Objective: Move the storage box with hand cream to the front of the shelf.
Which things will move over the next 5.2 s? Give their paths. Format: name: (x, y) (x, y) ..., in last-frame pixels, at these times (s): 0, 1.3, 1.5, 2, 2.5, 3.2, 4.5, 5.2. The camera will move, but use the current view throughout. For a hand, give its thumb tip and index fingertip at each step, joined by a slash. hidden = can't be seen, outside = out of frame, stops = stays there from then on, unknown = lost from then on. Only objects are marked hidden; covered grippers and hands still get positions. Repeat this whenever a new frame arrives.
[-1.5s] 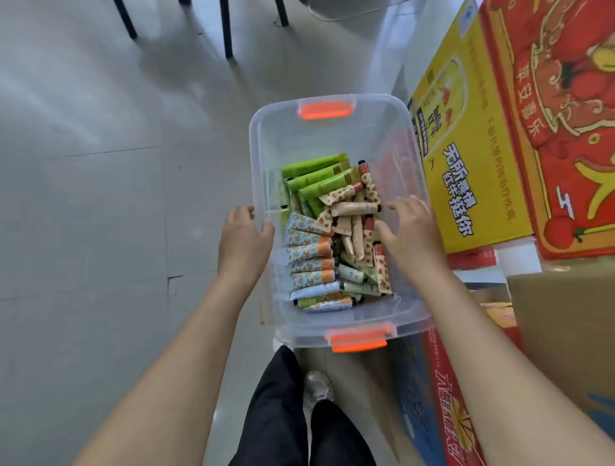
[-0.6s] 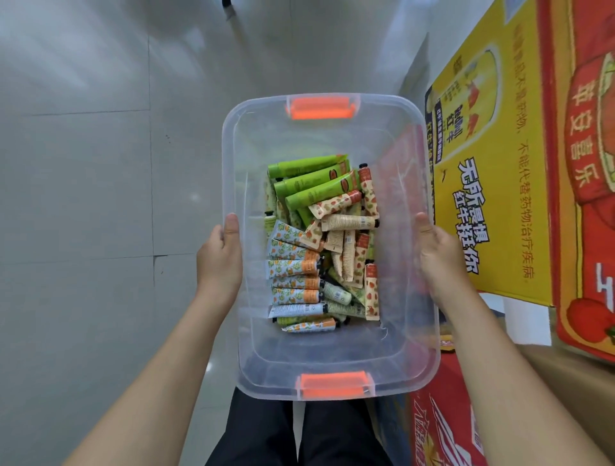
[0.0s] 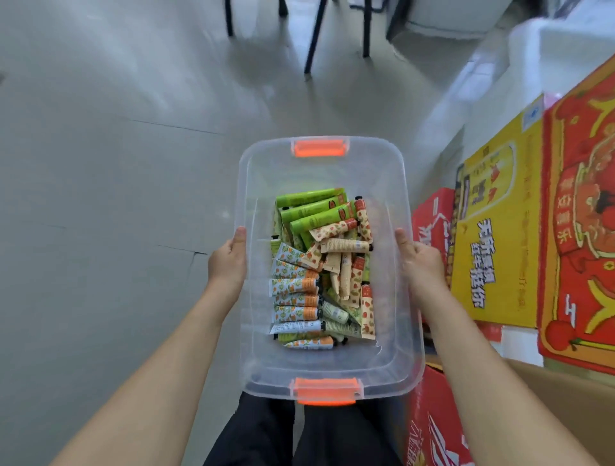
clear storage box with orange latches: (327, 269) outside outside outside hidden hidden outside outside
left hand: (233, 228)/(232, 259) outside outside unknown
right hand: (389, 225)/(402, 258) outside outside unknown

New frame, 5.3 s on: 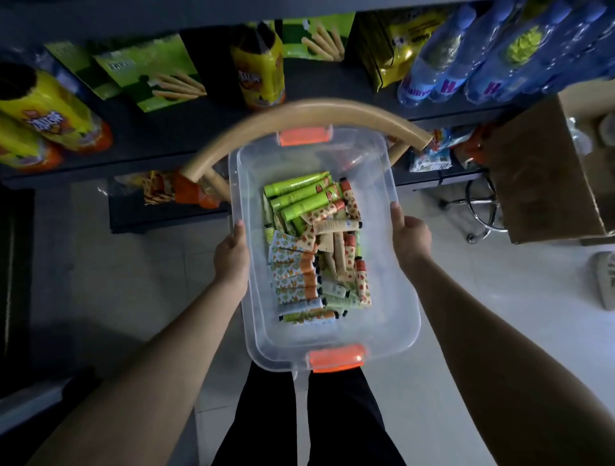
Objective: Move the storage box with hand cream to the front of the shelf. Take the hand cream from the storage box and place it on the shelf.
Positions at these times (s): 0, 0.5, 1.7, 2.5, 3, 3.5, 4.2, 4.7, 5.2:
strawberry hand cream tube: (323, 211) (323, 211) (323, 211) (321, 203) (303, 199) (264, 180) hidden hidden hidden
strawberry hand cream tube: (336, 226) (336, 226) (336, 226) (335, 214) (339, 213) (326, 208) hidden hidden hidden
left hand: (240, 220)/(250, 249) (242, 214)/(239, 244) (304, 231)/(301, 228) (314, 201)/(308, 220) (297, 197)/(294, 197) (247, 153)/(245, 156) unknown
right hand: (393, 203)/(402, 235) (381, 198)/(389, 225) (341, 243)/(342, 251) (334, 212)/(332, 226) (337, 212)/(341, 218) (335, 197)/(334, 202) unknown

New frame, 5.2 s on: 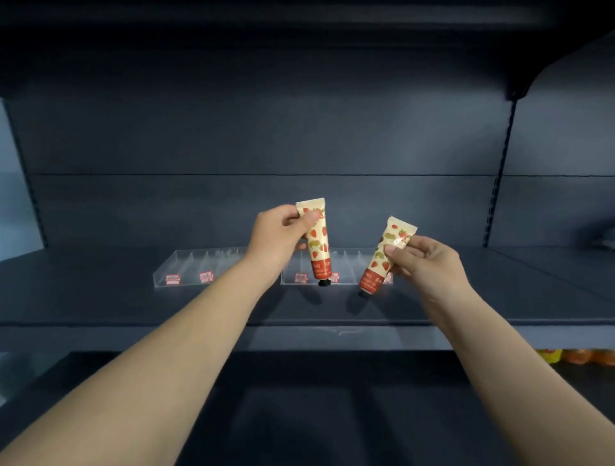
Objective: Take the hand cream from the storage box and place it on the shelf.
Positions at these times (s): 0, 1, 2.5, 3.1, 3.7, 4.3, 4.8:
strawberry hand cream tube: (385, 256) (354, 220) (339, 234) stops
left hand: (314, 213)/(314, 219) (327, 222)/(323, 222) (325, 243)/(322, 234) (307, 233)/(303, 229) (247, 268)/(244, 255) outside outside
right hand: (385, 248)/(387, 241) (352, 215)/(355, 209) (337, 242)/(340, 237) (348, 237)/(352, 237) (316, 275)/(326, 264) outside outside

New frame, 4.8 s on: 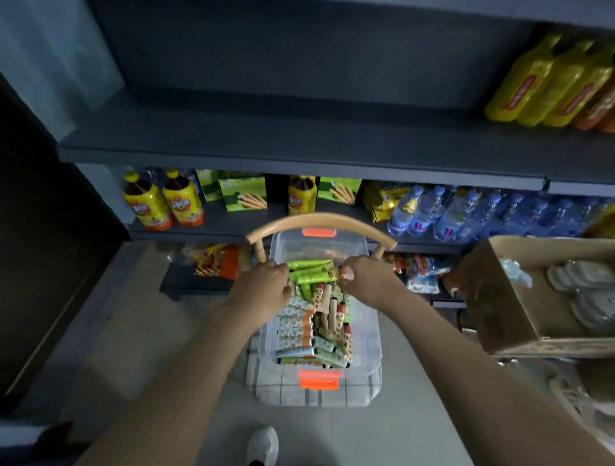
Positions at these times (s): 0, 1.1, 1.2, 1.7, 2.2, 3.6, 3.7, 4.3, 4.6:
strawberry hand cream tube: hidden (319, 300) (316, 300) (305, 297) (301, 251) outside outside outside outside
strawberry hand cream tube: hidden (327, 301) (325, 300) (325, 302) (346, 263) outside outside outside outside
left hand: (291, 280)/(284, 277) (323, 297)/(314, 299) (322, 297)/(314, 300) (308, 290)/(301, 293) (298, 249)/(295, 245) outside outside outside outside
right hand: (339, 278)/(344, 270) (326, 294)/(334, 301) (323, 295)/(332, 300) (323, 293)/(327, 302) (352, 251)/(346, 257) outside outside outside outside

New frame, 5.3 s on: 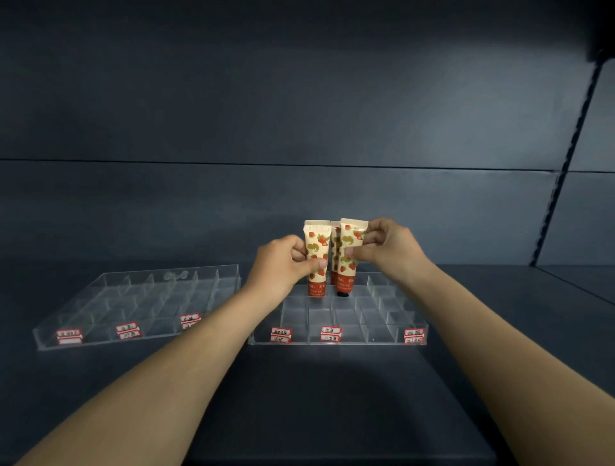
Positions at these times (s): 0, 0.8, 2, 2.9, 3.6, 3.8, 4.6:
right hand: (344, 253)/(356, 235) (342, 269)/(346, 256) outside unknown

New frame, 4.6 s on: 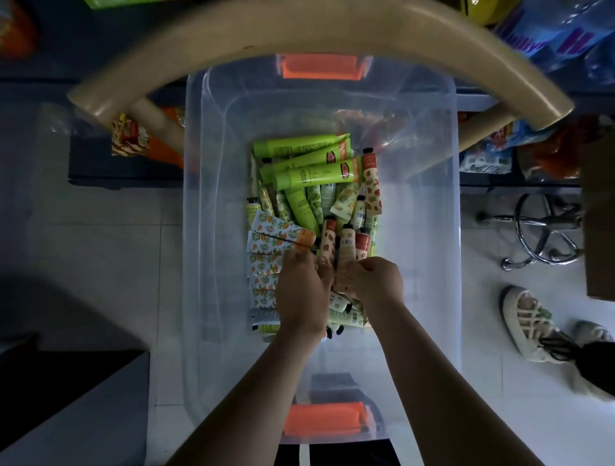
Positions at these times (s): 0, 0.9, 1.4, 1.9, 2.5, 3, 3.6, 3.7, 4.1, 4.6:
strawberry hand cream tube: (327, 248) (312, 239) hidden hidden hidden hidden hidden hidden hidden hidden
strawberry hand cream tube: (345, 258) (364, 239) hidden hidden hidden hidden hidden hidden hidden hidden
left hand: (323, 255)/(315, 259) (303, 225)/(305, 223) unknown
right hand: (353, 264)/(349, 273) (365, 245)/(366, 245) unknown

